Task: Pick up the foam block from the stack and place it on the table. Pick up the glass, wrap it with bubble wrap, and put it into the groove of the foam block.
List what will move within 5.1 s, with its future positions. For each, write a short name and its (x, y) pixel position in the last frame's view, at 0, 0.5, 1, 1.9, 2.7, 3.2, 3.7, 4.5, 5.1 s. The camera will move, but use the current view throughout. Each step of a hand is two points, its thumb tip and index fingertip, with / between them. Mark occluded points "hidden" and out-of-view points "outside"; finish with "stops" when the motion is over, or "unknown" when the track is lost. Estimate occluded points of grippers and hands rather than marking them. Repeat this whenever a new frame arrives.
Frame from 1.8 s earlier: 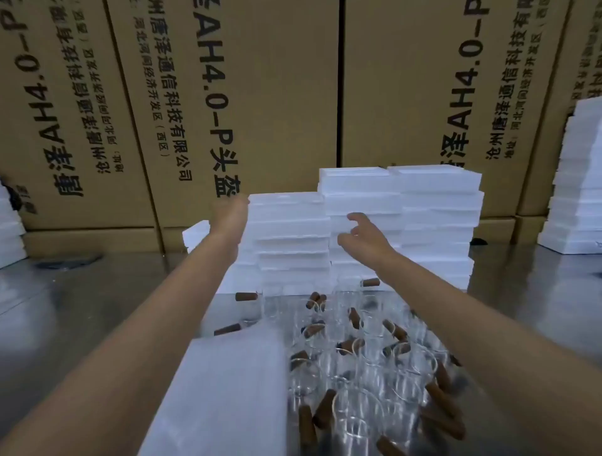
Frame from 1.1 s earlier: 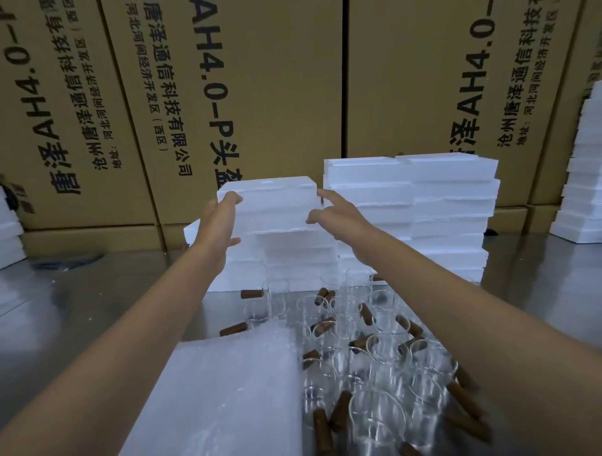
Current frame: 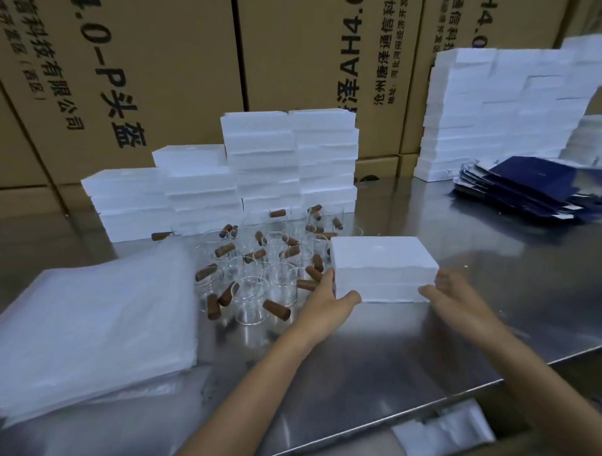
glass cup with wooden handle: (251, 300) (251, 302) (252, 305) (168, 243) (218, 212) (247, 213) (253, 266) (272, 305) (276, 320)
bubble wrap sheet: (102, 324) (102, 324) (102, 324) (110, 312) (209, 215) (257, 243) (279, 277) (271, 289) (275, 303)
left hand: (358, 293)/(353, 270) (277, 250)/(289, 243) (132, 212)/(151, 193) (120, 244)/(126, 246) (228, 258)/(237, 253) (187, 198)/(198, 180) (251, 250)/(232, 246) (256, 302)/(266, 280) (281, 321)/(279, 292)
right hand: (426, 293)/(421, 284) (296, 317)/(300, 295) (265, 308)/(271, 314) (189, 255)/(189, 282) (225, 255)/(201, 249) (253, 248)/(229, 248) (238, 303)/(260, 313) (291, 299)/(287, 308) (284, 298)/(293, 299)

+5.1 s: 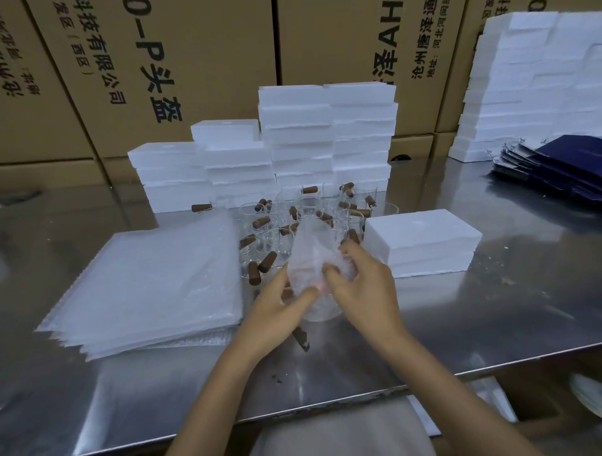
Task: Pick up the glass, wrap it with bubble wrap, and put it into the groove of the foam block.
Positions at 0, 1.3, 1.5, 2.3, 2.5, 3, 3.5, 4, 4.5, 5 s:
white foam lid: (423, 231) (423, 231) (423, 231) (383, 179) (373, 177) (366, 177) (348, 190) (329, 198) (331, 268) (331, 272)
grooved white foam block: (425, 262) (425, 262) (425, 262) (425, 262) (425, 262) (407, 255) (365, 280) (323, 297) (332, 313) (330, 313)
glass cup with wooden handle: (318, 287) (315, 296) (327, 295) (448, 223) (410, 229) (381, 253) (336, 269) (306, 280) hidden hidden
bubble wrap sheet: (317, 271) (315, 293) (327, 293) (448, 221) (410, 227) (381, 251) (336, 267) (306, 278) hidden hidden
left hand: (324, 287)/(322, 260) (326, 301)/(317, 301) (343, 308)/(321, 272) (366, 210)/(346, 186) (355, 203)/(338, 187) (349, 202)/(332, 184) (330, 215)/(313, 191) (300, 226)/(290, 194) (298, 302)/(299, 255) (294, 299)/(295, 252)
right hand: (326, 266)/(336, 268) (316, 313)/(314, 270) (320, 323)/(328, 265) (427, 232)/(449, 206) (396, 239)/(403, 211) (373, 259)/(377, 231) (324, 278)/(333, 244) (285, 305)/(303, 246) (377, 237)/(370, 227) (359, 267)/(363, 245)

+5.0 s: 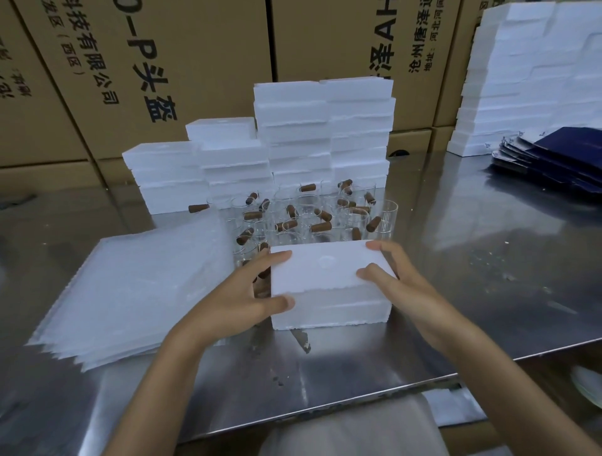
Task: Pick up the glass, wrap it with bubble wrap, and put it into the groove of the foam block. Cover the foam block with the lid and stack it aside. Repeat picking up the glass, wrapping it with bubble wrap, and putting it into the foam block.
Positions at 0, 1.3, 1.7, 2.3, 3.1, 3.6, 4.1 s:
white foam lid: (331, 273) (154, 143) (92, 209) (70, 215) stops
grooved white foam block: (331, 314) (160, 182) (104, 233) (76, 241) stops
glass cup with wooden handle: (302, 257) (302, 257) (302, 257) (302, 257) (302, 257) (289, 256) (236, 225)
bubble wrap sheet: (136, 282) (136, 282) (136, 282) (136, 282) (147, 282) (147, 264) (161, 272)
left hand: (294, 300)/(294, 252) (151, 144)/(133, 159) (91, 205)/(84, 212) (86, 189)/(49, 194) (212, 256)/(194, 269) (195, 263)/(189, 263) (198, 237)/(208, 240)
right hand: (359, 267)/(363, 244) (249, 164)/(256, 169) (234, 232)/(235, 215) (261, 236)/(253, 225) (275, 258)/(296, 274) (290, 262)/(302, 287) (254, 232)/(253, 262)

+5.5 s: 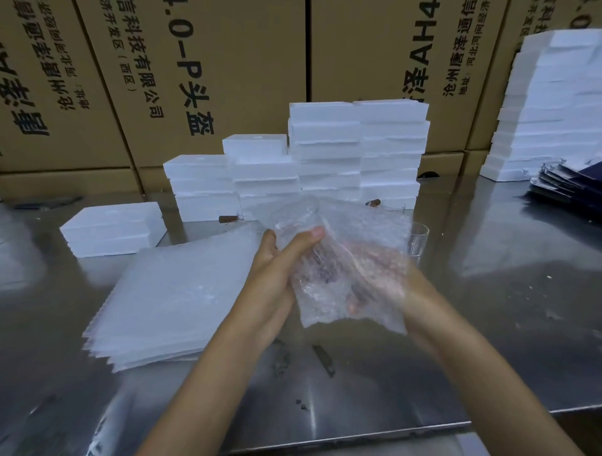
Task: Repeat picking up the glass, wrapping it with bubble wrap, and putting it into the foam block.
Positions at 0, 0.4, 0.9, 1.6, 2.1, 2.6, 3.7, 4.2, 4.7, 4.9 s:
glass cup with wooden handle: (318, 256) (327, 259) (333, 303) (327, 303) (324, 310) (326, 310) (326, 277) (384, 254) (377, 249) (344, 289)
bubble wrap sheet: (343, 261) (361, 245) (345, 291) (327, 300) (325, 307) (327, 308) (325, 276) (382, 253) (375, 250) (344, 287)
grooved white foam block: (264, 169) (264, 169) (264, 169) (264, 169) (264, 169) (264, 169) (271, 171) (299, 215) (363, 325) (356, 330)
left hand: (330, 233)/(290, 221) (314, 228)/(333, 223) (351, 333)/(327, 281) (316, 309)/(326, 305) (323, 312)/(322, 312) (336, 313)/(329, 296) (256, 174)/(252, 165) (277, 224)/(273, 211) (348, 348)/(341, 326) (344, 354)/(303, 278)
right hand: (343, 271)/(332, 254) (345, 309)/(350, 283) (355, 289)/(352, 285) (339, 317)/(331, 308) (330, 324)/(330, 321) (319, 330)/(323, 284) (312, 288)/(329, 252) (364, 255)/(392, 232) (355, 257)/(377, 219) (325, 310)/(337, 263)

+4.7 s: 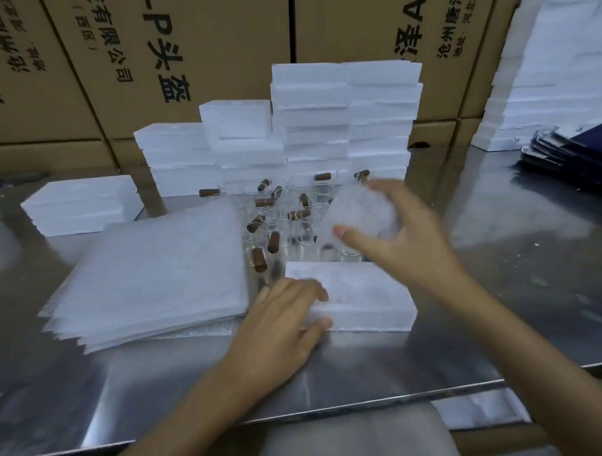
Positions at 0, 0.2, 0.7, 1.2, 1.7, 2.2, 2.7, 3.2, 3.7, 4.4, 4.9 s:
glass cup with wooden handle: (363, 216) (329, 260) (311, 282) (313, 284) (310, 264) (301, 256) (302, 254) (301, 254) (302, 245) hidden hidden
bubble wrap sheet: (361, 216) (329, 258) (312, 281) (313, 283) (310, 264) (300, 257) (301, 256) (300, 255) (304, 245) hidden hidden
grooved white foam block: (350, 297) (343, 302) (344, 293) (343, 293) (327, 282) (327, 282) (327, 282) (327, 282) (327, 282) (327, 282) (333, 285)
white foam lid: (247, 152) (247, 152) (247, 152) (247, 152) (247, 152) (247, 152) (247, 152) (253, 150) (248, 138) (329, 246) (329, 244)
left hand: (334, 321)/(326, 298) (329, 326)/(286, 250) (326, 323)/(304, 249) (332, 323)/(306, 255) (266, 150)/(268, 129) (244, 166)/(242, 141) (244, 166)/(241, 146) (240, 156)/(234, 145) (238, 146)/(228, 130) (327, 273)/(318, 243) (312, 285)/(313, 228)
right hand: (339, 225)/(363, 184) (308, 282)/(322, 234) (294, 295)/(303, 250) (298, 297)/(299, 251) (296, 278)/(297, 239) (285, 267)/(289, 229) (286, 265)/(289, 225) (285, 268)/(288, 229) (297, 251)/(312, 205) (362, 238)/(363, 221) (361, 224)/(355, 224)

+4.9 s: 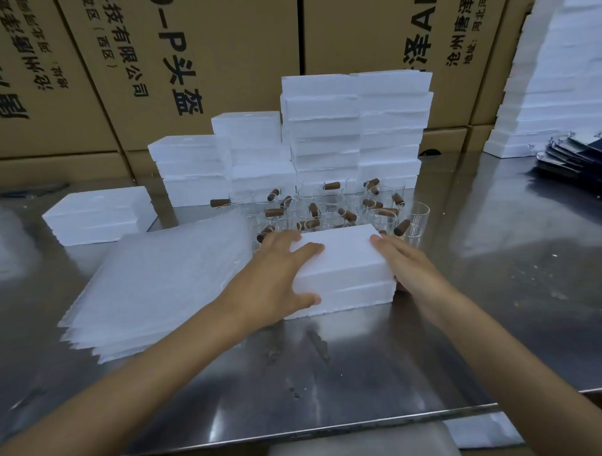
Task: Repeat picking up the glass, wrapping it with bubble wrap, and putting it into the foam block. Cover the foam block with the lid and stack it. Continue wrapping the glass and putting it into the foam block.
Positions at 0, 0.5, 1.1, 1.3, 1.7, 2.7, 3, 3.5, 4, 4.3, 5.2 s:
grooved white foam block: (342, 297) (342, 306) (358, 265) (319, 228) (124, 187) (117, 199) stops
white foam lid: (339, 256) (341, 266) (353, 218) (315, 176) (114, 166) (101, 190) stops
grooved white foam block: (183, 149) (183, 149) (183, 149) (183, 149) (183, 149) (183, 149) (183, 149) (191, 148) (206, 114) (282, 194) (333, 299)
left hand: (321, 297)/(322, 240) (316, 304)/(324, 248) (342, 293)/(333, 213) (327, 253)/(340, 170) (132, 218)/(91, 164) (122, 198)/(117, 178) (185, 165)/(179, 137) (218, 160)/(211, 137) (202, 91)/(194, 88) (237, 171)/(242, 173) (234, 232)/(218, 232)
right hand: (371, 235)/(365, 235) (377, 253)/(368, 271) (399, 204)/(380, 208) (367, 165)/(350, 175) (330, 233)/(323, 242) (309, 262)/(310, 278) (304, 255)/(307, 282) (297, 249)/(312, 277) (300, 242)/(309, 263) (321, 239)/(354, 206) (291, 237)/(300, 251)

